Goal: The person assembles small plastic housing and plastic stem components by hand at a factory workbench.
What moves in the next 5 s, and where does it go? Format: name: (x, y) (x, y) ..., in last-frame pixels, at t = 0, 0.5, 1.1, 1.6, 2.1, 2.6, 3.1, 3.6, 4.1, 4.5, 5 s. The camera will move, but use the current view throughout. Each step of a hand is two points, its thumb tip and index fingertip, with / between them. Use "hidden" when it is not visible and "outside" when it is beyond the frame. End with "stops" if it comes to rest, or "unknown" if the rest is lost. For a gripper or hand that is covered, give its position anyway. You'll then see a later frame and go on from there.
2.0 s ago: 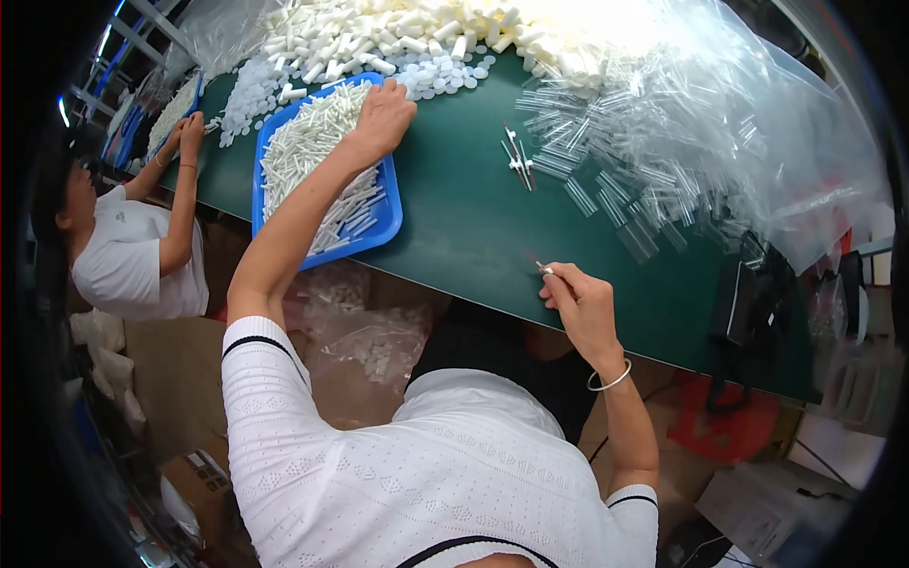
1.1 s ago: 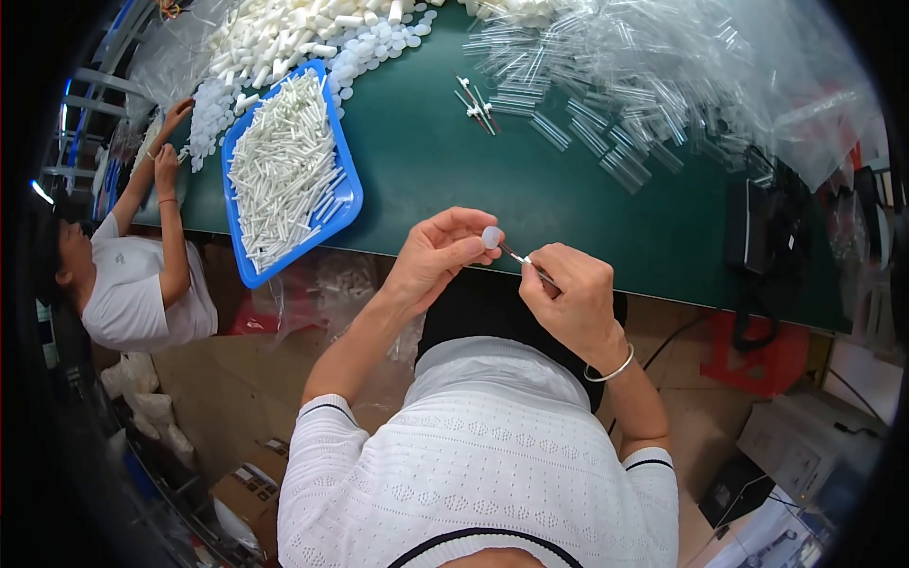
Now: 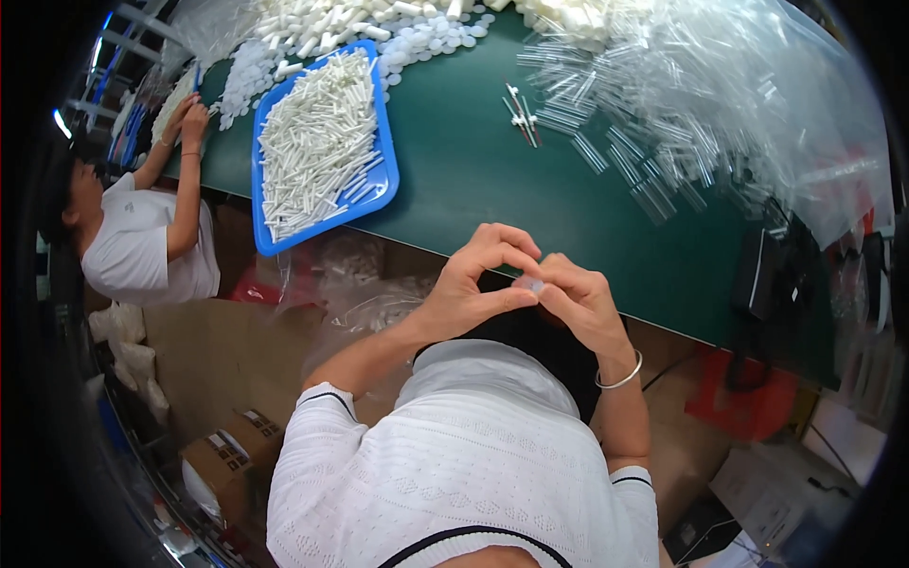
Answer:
thin metal stem with white collar and red wire: (541, 280) (543, 286) (565, 250) (539, 246) (576, 249) (589, 253) hidden hidden hidden hidden hidden
round translucent cap: (535, 287) (550, 277) (578, 245) (546, 243) (587, 248) (597, 250) (589, 270) (625, 287) (628, 306) (606, 305) (567, 320)
thin white sleeve: hidden hidden (521, 249) (532, 244) (555, 242) (569, 250) hidden hidden hidden hidden hidden
white foam cylinder: hidden hidden hidden hidden hidden (558, 248) (561, 262) (604, 268) (606, 287) (582, 295) (556, 315)
clear plastic tube: (589, 153) (589, 153) (589, 153) (589, 153) (589, 153) (589, 153) (589, 153) (595, 163) (570, 269) (576, 293) (554, 315)
left hand: (524, 292)/(527, 271) (369, 165)/(368, 162) (513, 259)/(521, 248) (520, 237)/(527, 233) (446, 18)/(436, 11) (546, 258)/(544, 237) (539, 266)/(549, 251) (583, 174)/(601, 161) (576, 282)/(585, 267) (561, 301)/(576, 285) (557, 315)/(550, 316)
right hand: (533, 293)/(522, 285) (547, 289)/(536, 265) (580, 257)/(572, 226) (543, 247)/(541, 242) (579, 258)/(582, 231) (606, 253)/(586, 235) (587, 276)/(584, 255) (593, 281)/(608, 261) (603, 298)/(618, 276) (584, 312)/(599, 284) (573, 322)/(573, 315)

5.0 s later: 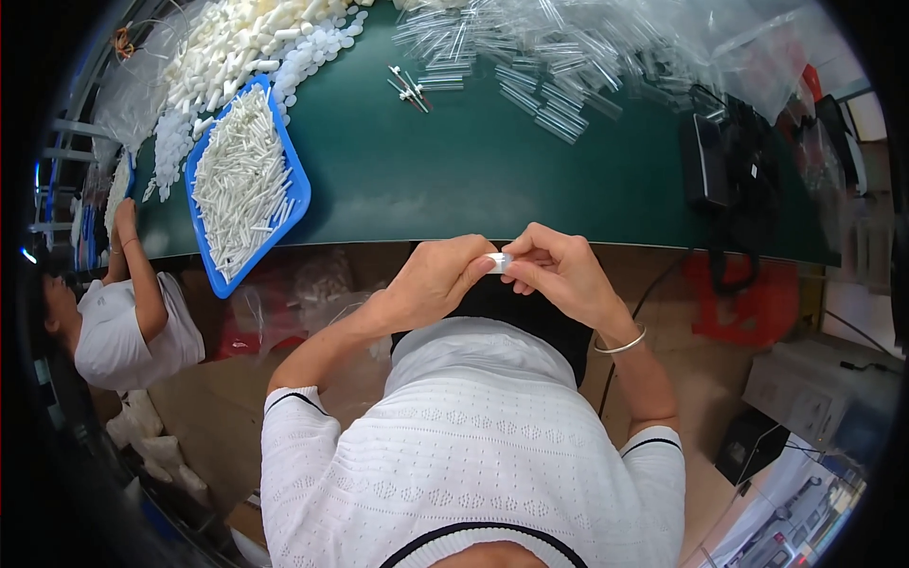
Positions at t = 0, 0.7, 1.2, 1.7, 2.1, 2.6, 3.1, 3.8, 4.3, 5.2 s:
round translucent cap: (507, 264) (556, 250) (547, 247) (523, 257) (495, 253) hidden hidden hidden hidden hidden
white foam cylinder: (494, 263) (550, 271) (547, 270) (523, 284) (493, 280) hidden hidden hidden hidden hidden
clear plastic tube: (491, 263) (550, 273) (547, 272) (523, 287) (492, 283) hidden hidden hidden hidden hidden
thin metal stem with white collar and red wire: hidden hidden hidden hidden hidden hidden (407, 124) (488, 135) (474, 210) (460, 223)
round translucent cap: hidden hidden hidden hidden hidden hidden hidden hidden (435, 199) (448, 223)
left hand: (493, 262)/(491, 266) (544, 252)/(554, 262) (539, 247)/(552, 249) (512, 255)/(528, 263) (491, 263)/(509, 269) (356, 343)/(347, 330) (300, 206)/(308, 207) (321, 70)/(312, 71) (416, 201)/(437, 178) (435, 230)/(445, 206)
right hand: (512, 264)/(512, 257) (566, 263)/(539, 276) (561, 258)/(540, 281) (532, 312)/(540, 254) (498, 297)/(496, 246) (415, 103)/(409, 95) (424, 120)/(413, 115) (492, 138)/(485, 128) (480, 216)/(488, 215) (468, 232)/(474, 228)

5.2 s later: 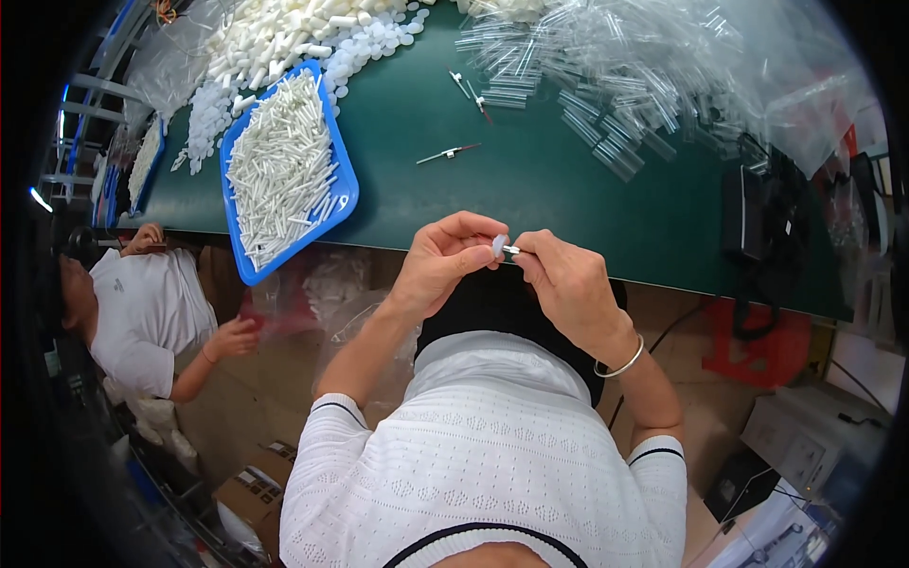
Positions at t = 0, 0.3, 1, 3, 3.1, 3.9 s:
thin metal stem with white collar and red wire: (513, 250) (517, 260) (505, 275) (521, 174) (520, 171) (585, 185)
round translucent cap: (500, 247) (506, 255) (511, 260) (527, 171) (526, 168) (592, 182)
thin white sleeve: hidden hidden hidden (502, 170) (501, 167) (566, 177)
left hand: (487, 252)/(498, 229) (499, 270)/(506, 243) (336, 185)/(333, 177) (488, 177)/(503, 137) (488, 176)/(503, 137) (451, 74)/(451, 58)
right hand: (520, 259)/(527, 257) (519, 266)/(522, 262) (512, 269)/(498, 257) (524, 173)/(518, 170) (522, 172)/(517, 168) (595, 184)/(583, 167)

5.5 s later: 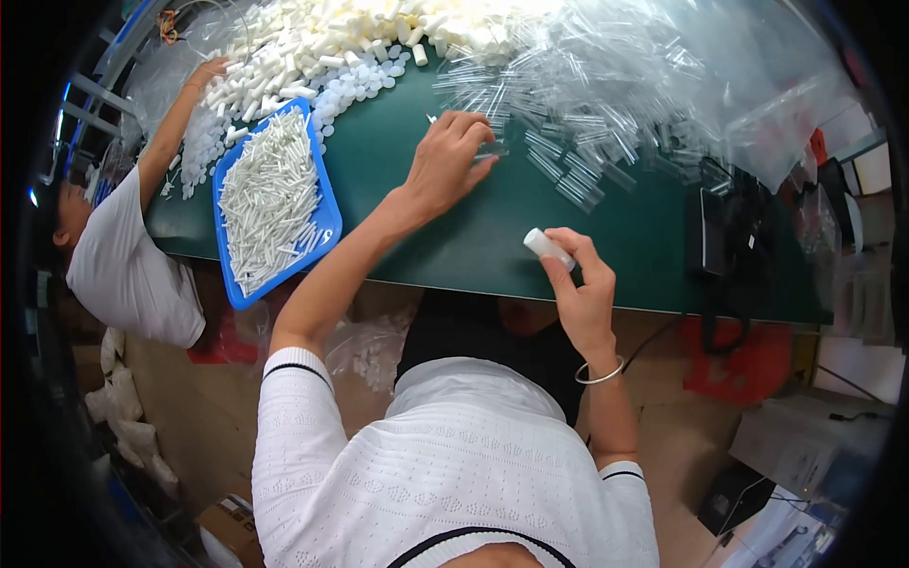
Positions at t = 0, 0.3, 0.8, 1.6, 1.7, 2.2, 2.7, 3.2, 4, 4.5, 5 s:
round translucent cap: (570, 264) (568, 288) (551, 311) (528, 341) (535, 331) (568, 309) (564, 306) (538, 311) hidden hidden hidden
white foam cylinder: (545, 247) (541, 278) (514, 301) (518, 339) (520, 341) (560, 327) (562, 327) (534, 335) hidden hidden hidden
clear plastic tube: (491, 151) (501, 269) (490, 296) (516, 339) (517, 343) (559, 330) (562, 329) (534, 337) hidden hidden hidden
thin metal stem with white collar and red wire: (424, 191) (424, 191) (424, 191) (424, 191) (424, 191) (424, 191) (424, 191) (424, 191) (424, 191) (477, 206) (496, 208)
left hand: (487, 153)/(487, 144) (507, 276)/(525, 260) (499, 308)/(512, 288) (521, 336)/(514, 345) (531, 333)/(528, 344) (559, 312)/(562, 319) (553, 305)/(563, 317) (528, 307)/(545, 315) (373, 355)/(369, 341) (310, 237)/(306, 232) (331, 111)/(328, 104)
right hand: (541, 259)/(547, 239) (544, 285)/(543, 267) (528, 308)/(531, 295) (528, 346)/(534, 344) (542, 343)/(547, 341) (574, 319)/(545, 318) (578, 316)/(552, 329) (540, 357)/(557, 314) (438, 237)/(432, 210) (483, 216)/(471, 199) (500, 213)/(497, 202)

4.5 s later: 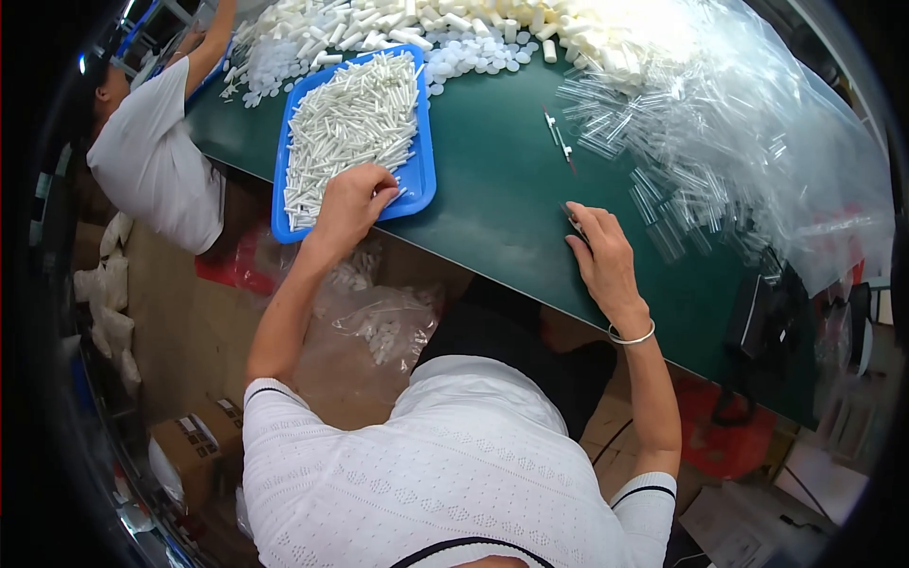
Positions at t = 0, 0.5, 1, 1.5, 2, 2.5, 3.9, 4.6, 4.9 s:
thin metal stem with white collar and red wire: (575, 224) (589, 232) (594, 254) (590, 289) (593, 306) (578, 299) (589, 300) (574, 268) (621, 262)
round translucent cap: hidden hidden hidden (543, 244) (561, 275) (566, 292) (591, 286) (585, 260) (632, 258)
round translucent cap: hidden hidden (497, 137) (517, 147) stops
thin white sleeve: hidden hidden hidden hidden hidden hidden hidden (412, 126) (563, 259)
left hand: (394, 192)/(391, 185) (447, 73)/(446, 65) (498, 133)/(498, 118) (534, 229)/(549, 226) (551, 266)/(568, 257) (557, 290)/(569, 274) (404, 102)/(391, 97) (428, 135)/(428, 110) (559, 265)/(566, 209)
right hand: (576, 236)/(573, 216) (589, 238)/(591, 227) (598, 256)/(594, 242) (591, 297)/(593, 294) (592, 311)/(598, 318) (576, 307)/(581, 308) (599, 282)/(592, 276) (592, 259)/(580, 244) (643, 264)/(629, 241)

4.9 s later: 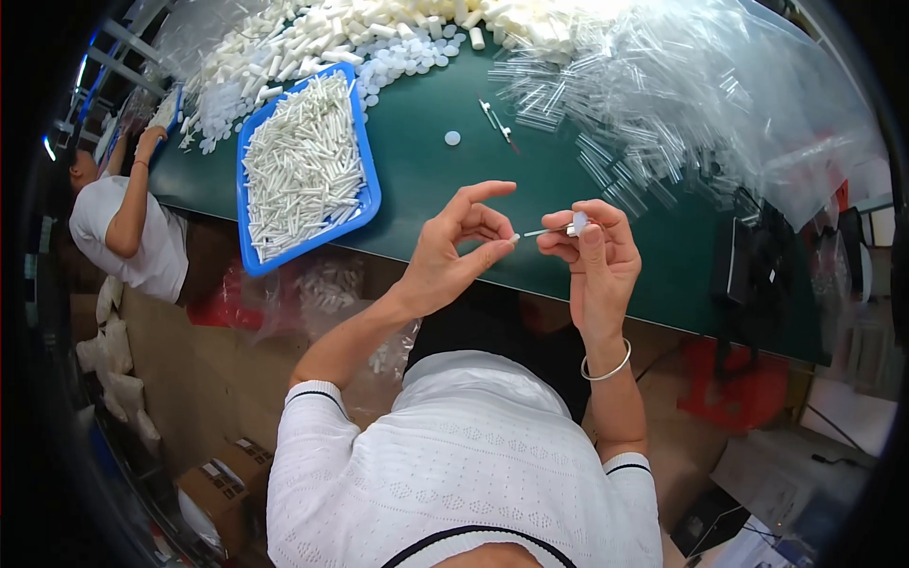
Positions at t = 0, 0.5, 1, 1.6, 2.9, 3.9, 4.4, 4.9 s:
thin metal stem with white collar and red wire: (568, 229) (568, 244) (561, 261) (559, 256) hidden hidden hidden hidden
round translucent cap: (579, 222) (579, 236) (569, 260) (568, 252) hidden hidden (556, 330) (580, 315)
thin white sleeve: (513, 237) (528, 248) (540, 252) (540, 255) hidden hidden hidden hidden
white foam cylinder: (477, 38) (477, 38) (477, 38) (476, 46) (586, 274) (571, 306) (545, 327) (569, 333)
clear plastic tube: hidden hidden hidden hidden hidden (548, 299) (543, 327) (566, 334)
left hand: (509, 245)/(507, 187) (519, 255)/(526, 196) (548, 260)/(569, 217) (476, 48)/(459, 43) (576, 271)/(582, 254) (554, 315)/(567, 296) (543, 325)/(535, 330) (575, 322)/(572, 324)
right hand: (591, 225)/(574, 205) (588, 240)/(574, 221) (562, 262)/(563, 256) (568, 258)/(566, 239) (587, 287)/(602, 270) (578, 320)/(586, 303) (562, 329)/(566, 330) (577, 337)/(558, 329)

